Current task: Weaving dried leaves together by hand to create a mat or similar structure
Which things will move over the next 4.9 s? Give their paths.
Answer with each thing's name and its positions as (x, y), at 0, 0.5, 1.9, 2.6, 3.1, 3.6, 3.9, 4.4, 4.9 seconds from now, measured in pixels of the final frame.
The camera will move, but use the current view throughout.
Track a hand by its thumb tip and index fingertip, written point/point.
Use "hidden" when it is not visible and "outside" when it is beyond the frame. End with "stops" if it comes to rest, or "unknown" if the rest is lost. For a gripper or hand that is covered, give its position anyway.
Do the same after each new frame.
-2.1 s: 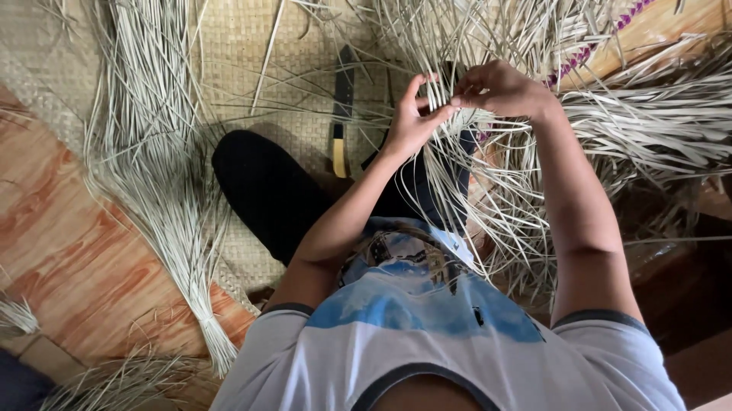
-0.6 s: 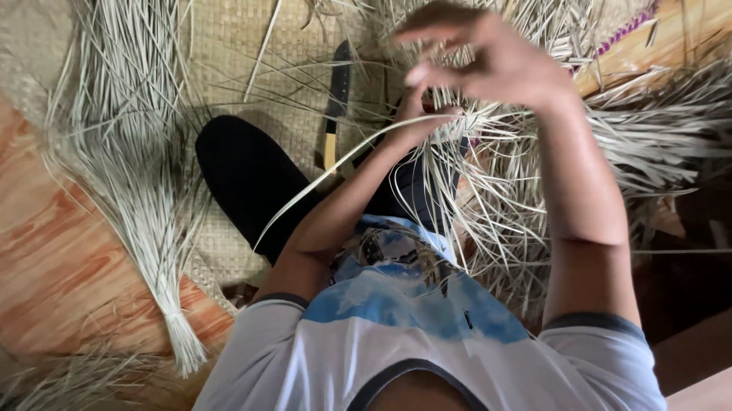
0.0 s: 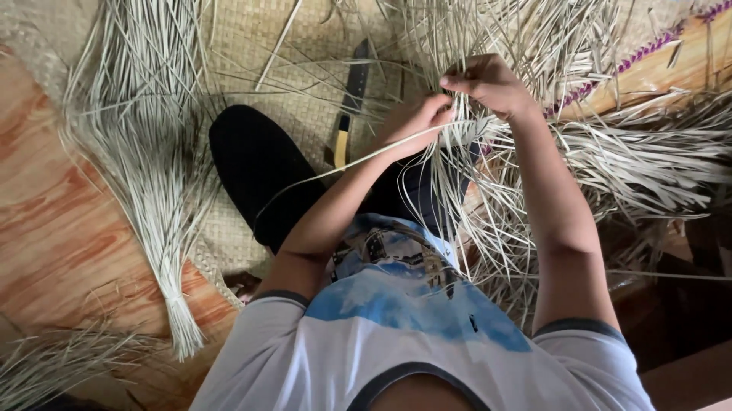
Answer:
partly woven dried-leaf piece: (464, 119) (469, 119) (473, 129) (469, 129) (446, 120) (446, 121) (447, 122) (456, 121) (455, 116)
left hand: (448, 113)/(447, 113) (455, 122)/(459, 113) (448, 120)/(448, 118) (439, 117)/(438, 119) (429, 99)/(423, 103) (436, 109)/(436, 103) (436, 111)/(436, 107) (447, 107)/(445, 105) (450, 100)/(449, 93)
right hand: (443, 85)/(444, 81) (453, 82)/(460, 92) (468, 110)/(473, 109) (457, 107)/(452, 101) (455, 110)/(456, 74) (457, 118)/(457, 116) (458, 119)/(450, 101) (455, 115)/(455, 108) (455, 110)/(461, 110)

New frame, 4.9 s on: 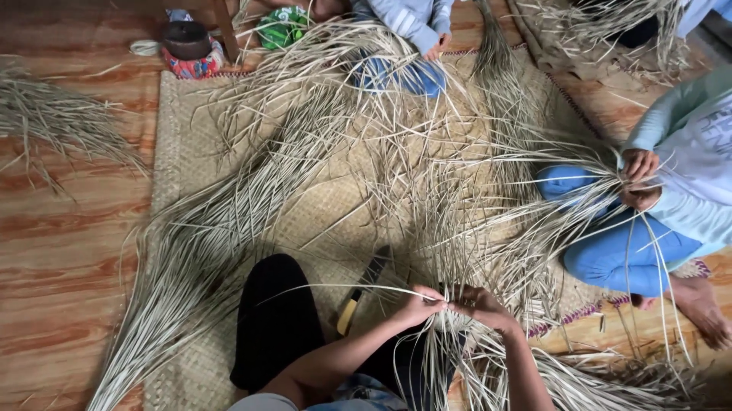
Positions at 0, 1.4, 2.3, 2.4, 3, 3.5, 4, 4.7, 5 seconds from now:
partly woven dried-leaf piece: (451, 317) (454, 321) (453, 321) (453, 321) (452, 325) (454, 327) (459, 330) stops
left hand: (447, 306)/(447, 301) (448, 309)/(450, 306) (446, 310)/(448, 306) (445, 309)/(448, 307) (444, 313)/(445, 314) (447, 317)/(447, 320) (452, 321)/(452, 322) stops
right hand: (452, 310)/(455, 314) (453, 315)/(455, 317) (459, 315)/(460, 315) (458, 316)/(459, 317) (457, 321)/(456, 315) (462, 325)/(463, 324) stops

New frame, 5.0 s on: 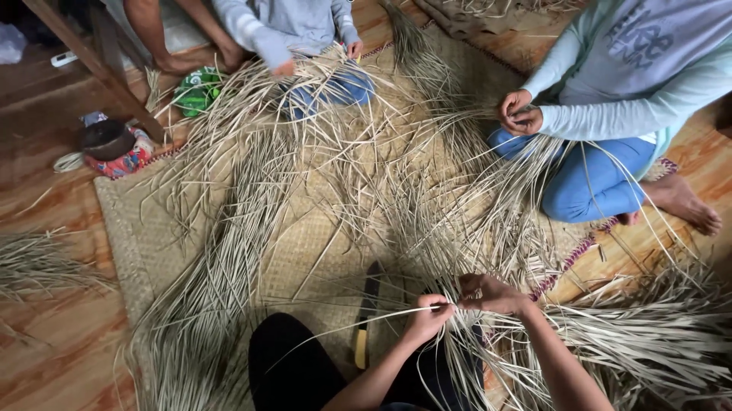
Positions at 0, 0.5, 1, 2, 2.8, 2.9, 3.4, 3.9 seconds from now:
left hand: (452, 309)/(454, 309) (451, 307)/(453, 311) (452, 307)/(451, 309) (447, 301)/(441, 296) (447, 303)/(449, 305) stops
right hand: (460, 308)/(460, 307) (462, 313)/(459, 310) (457, 312)/(459, 309) (468, 283)/(469, 274) (460, 307)/(460, 301) (461, 305)/(462, 301) (465, 304)/(466, 302) (462, 302)/(466, 306)

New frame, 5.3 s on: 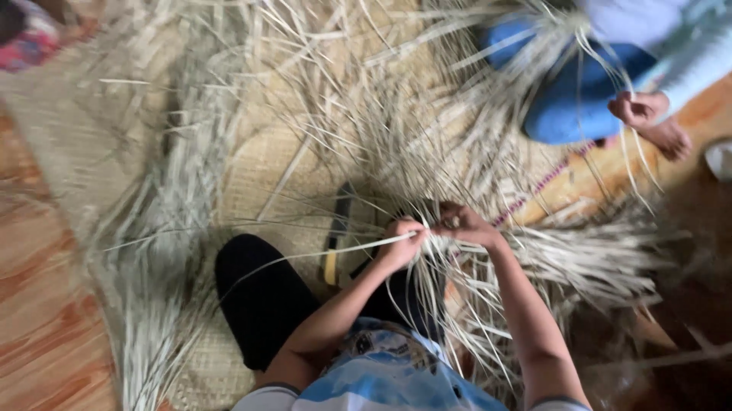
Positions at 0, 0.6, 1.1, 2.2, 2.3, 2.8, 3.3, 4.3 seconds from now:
left hand: (425, 232)/(426, 234) (424, 228)/(425, 231) (422, 230)/(423, 232) (423, 234)/(427, 240) (426, 230)/(429, 231) (422, 237)/(425, 233) (428, 233)/(430, 225) (423, 220)/(429, 216)
right hand: (435, 235)/(438, 232) (424, 232)/(432, 231) (431, 237)/(430, 235) (441, 240)/(439, 238) (440, 237)/(438, 236) (462, 221)/(460, 201) (442, 234)/(444, 220) (433, 227)/(440, 226)

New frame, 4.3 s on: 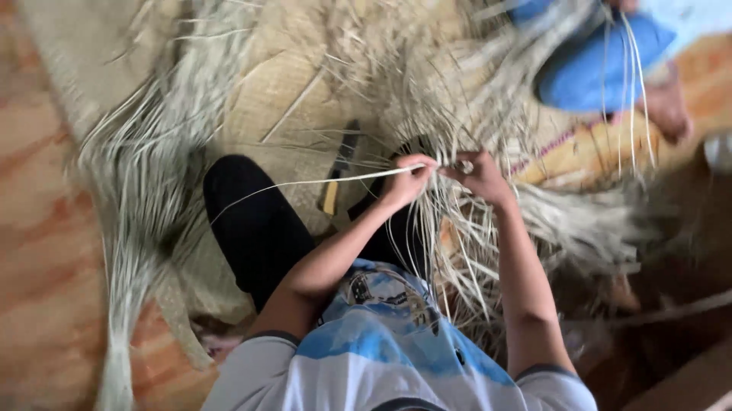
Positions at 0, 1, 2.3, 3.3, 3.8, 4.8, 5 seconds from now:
partly woven dried-leaf piece: (446, 180) (442, 201) (464, 197) stops
left hand: (431, 169)/(439, 165) (433, 182)/(430, 185) (453, 188)/(458, 183) (447, 189)/(449, 184) stops
right hand: (444, 175)/(450, 175) (442, 192)/(446, 187) (467, 181)/(470, 175) (492, 193)/(495, 190) (461, 225)/(464, 222) (466, 175)/(466, 179) (466, 178)/(466, 180)

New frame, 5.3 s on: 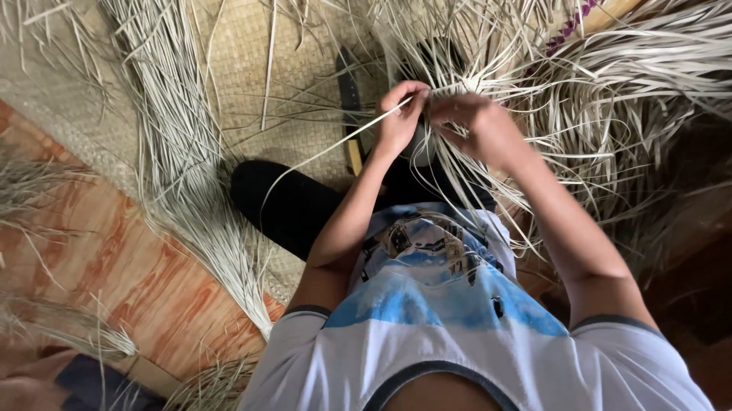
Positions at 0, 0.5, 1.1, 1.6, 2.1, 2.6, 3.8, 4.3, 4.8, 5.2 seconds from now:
partly woven dried-leaf piece: (448, 97) (442, 93) (447, 97) (439, 96) (442, 95) (443, 96) (447, 81) (440, 88) stops
left hand: (426, 93)/(429, 90) (416, 89)/(415, 82) (416, 79)/(414, 76) (415, 80)/(413, 77) (413, 87)/(412, 82) (414, 81)/(414, 79) (420, 67)/(420, 64) (410, 96)/(407, 92) (399, 116)/(399, 106) (410, 129)/(409, 121)
right hand: (439, 125)/(433, 121) (456, 150)/(453, 137) (417, 154)/(415, 126) (436, 169)/(439, 137) (470, 120)/(466, 105) (473, 122)/(477, 107) (460, 71)/(462, 71) (437, 63)/(438, 49) (424, 72)/(415, 57) (416, 84)/(411, 66)

